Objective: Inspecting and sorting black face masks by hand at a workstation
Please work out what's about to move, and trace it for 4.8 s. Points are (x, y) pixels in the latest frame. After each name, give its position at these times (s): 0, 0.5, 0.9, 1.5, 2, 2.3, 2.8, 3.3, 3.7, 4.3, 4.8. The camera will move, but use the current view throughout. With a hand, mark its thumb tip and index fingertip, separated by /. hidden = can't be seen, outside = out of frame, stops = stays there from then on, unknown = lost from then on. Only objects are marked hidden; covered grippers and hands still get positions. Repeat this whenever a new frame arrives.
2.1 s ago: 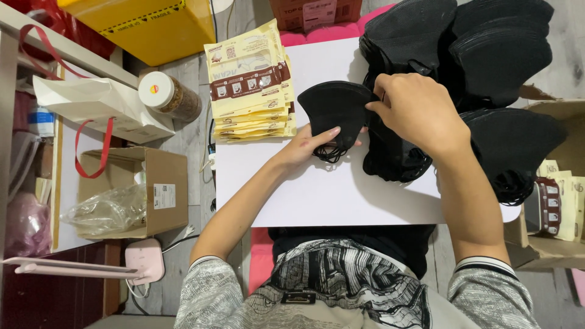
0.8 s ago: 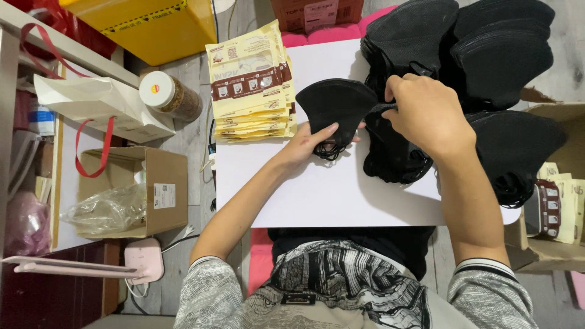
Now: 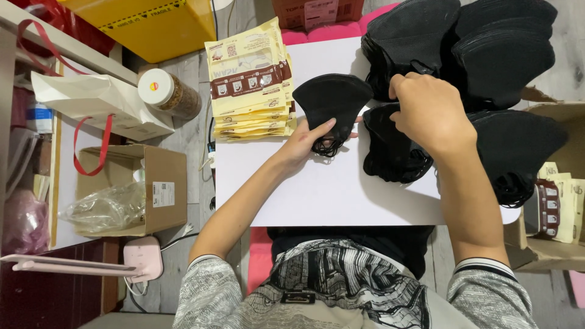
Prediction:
right hand: (402, 118)/(397, 98) (408, 113)/(404, 96) (410, 109)/(401, 98) (410, 103)/(401, 98) (413, 103)/(403, 102) (413, 103)/(402, 106) (421, 100)/(409, 103) (421, 102)/(409, 105) (418, 102)/(411, 100) (419, 109)/(417, 114) (416, 113)/(409, 113)

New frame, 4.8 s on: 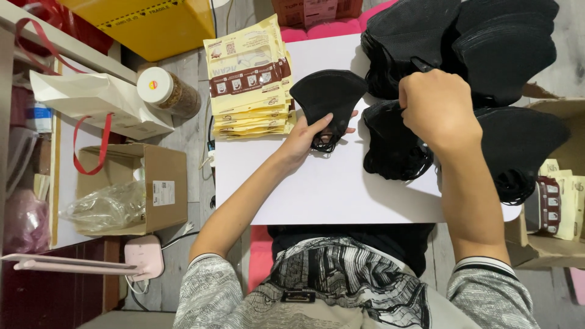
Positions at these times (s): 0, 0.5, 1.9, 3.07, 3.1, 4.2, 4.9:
right hand: (417, 109)/(409, 109) (413, 114)/(407, 110) (392, 102)/(388, 98) (391, 103)/(395, 103) stops

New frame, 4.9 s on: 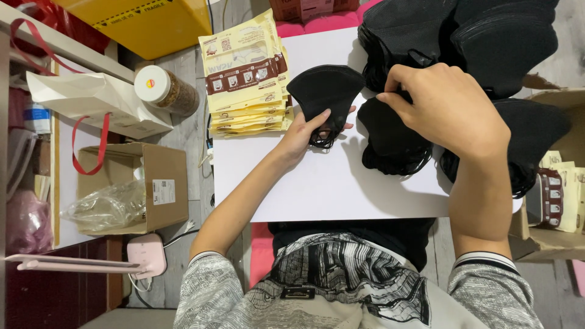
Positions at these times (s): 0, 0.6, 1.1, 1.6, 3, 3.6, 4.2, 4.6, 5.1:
small stack of black face masks: (325, 95) (324, 95) (314, 87) (315, 86) (323, 91) (322, 86) stops
black folded face mask: (391, 128) (386, 127) (353, 114) (349, 117) (331, 129) (332, 119) (333, 115) stops
left hand: (331, 111)/(345, 101) (330, 110)/(342, 110) (328, 114)/(332, 114) (330, 117)/(324, 120) (316, 132)/(320, 120) (317, 135)/(322, 120) (324, 127)/(325, 120) (329, 126)/(333, 118) (328, 128)/(333, 118)
right hand: (384, 97)/(396, 97) (378, 96)/(389, 92) (361, 82)/(375, 86) (367, 93)/(368, 90) (346, 122)/(353, 114) (347, 105)/(360, 100) (349, 101)/(362, 96) (349, 99)/(364, 94) (348, 95)/(362, 90)

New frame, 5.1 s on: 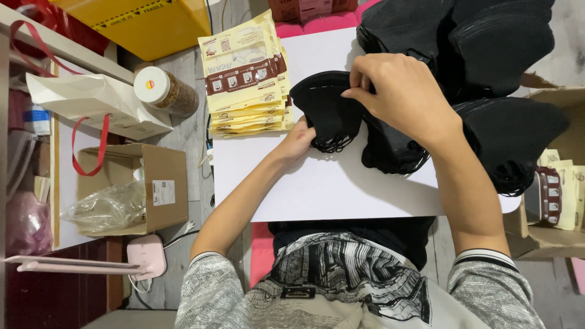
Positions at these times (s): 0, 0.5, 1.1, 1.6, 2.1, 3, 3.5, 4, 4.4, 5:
small stack of black face masks: (324, 84) (326, 102) (329, 105) stops
left hand: (327, 127)/(332, 118) (326, 132)/(333, 119) (329, 136)/(339, 115) (317, 119)/(339, 117) (323, 125)/(340, 120) (335, 126)/(347, 122) (335, 128)/(346, 125) (337, 132)/(349, 122) (337, 132)/(349, 122) (339, 128)/(353, 126)
right hand: (348, 94)/(362, 89) (345, 88)/(361, 82) (345, 87)/(370, 87) (346, 88)/(369, 85) (346, 87)/(371, 86) stops

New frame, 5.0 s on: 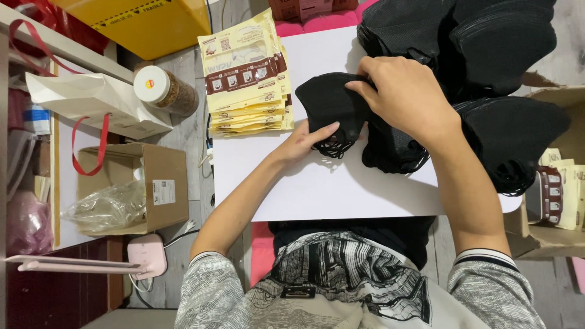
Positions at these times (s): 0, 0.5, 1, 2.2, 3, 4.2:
small stack of black face masks: (333, 103) (331, 101) (331, 101) (333, 102) (327, 95) (320, 92)
left hand: (338, 126)/(352, 124) (336, 122)/(351, 118) (335, 122)/(351, 116) (337, 124)/(353, 124) (329, 112)/(347, 104) (326, 103)/(339, 102)
right hand: (350, 85)/(374, 86) (355, 90)/(369, 79) (358, 91)/(369, 79) (363, 91)/(372, 81) (397, 106)/(394, 91) (405, 104)/(396, 91)

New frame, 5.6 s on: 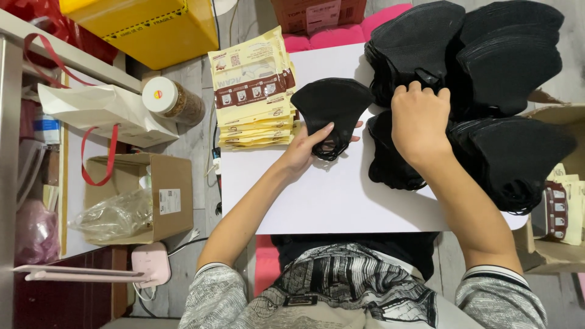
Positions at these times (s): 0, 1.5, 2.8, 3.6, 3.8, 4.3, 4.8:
black folded face mask: (388, 149) (405, 138) (407, 126) (391, 123) (385, 126) (374, 135) (371, 138)
left hand: (335, 123)/(349, 121) (332, 123)/(347, 109) (335, 124)/(351, 113) (335, 124)/(351, 118) (334, 124)/(348, 125) (332, 126)/(338, 120) (332, 127)/(339, 120)
right hand: (413, 115)/(405, 101) (425, 122)/(426, 117) (404, 98)/(424, 96) (410, 93)/(414, 95) (413, 106)/(408, 97) (397, 115)/(392, 107) (393, 117)/(384, 111)

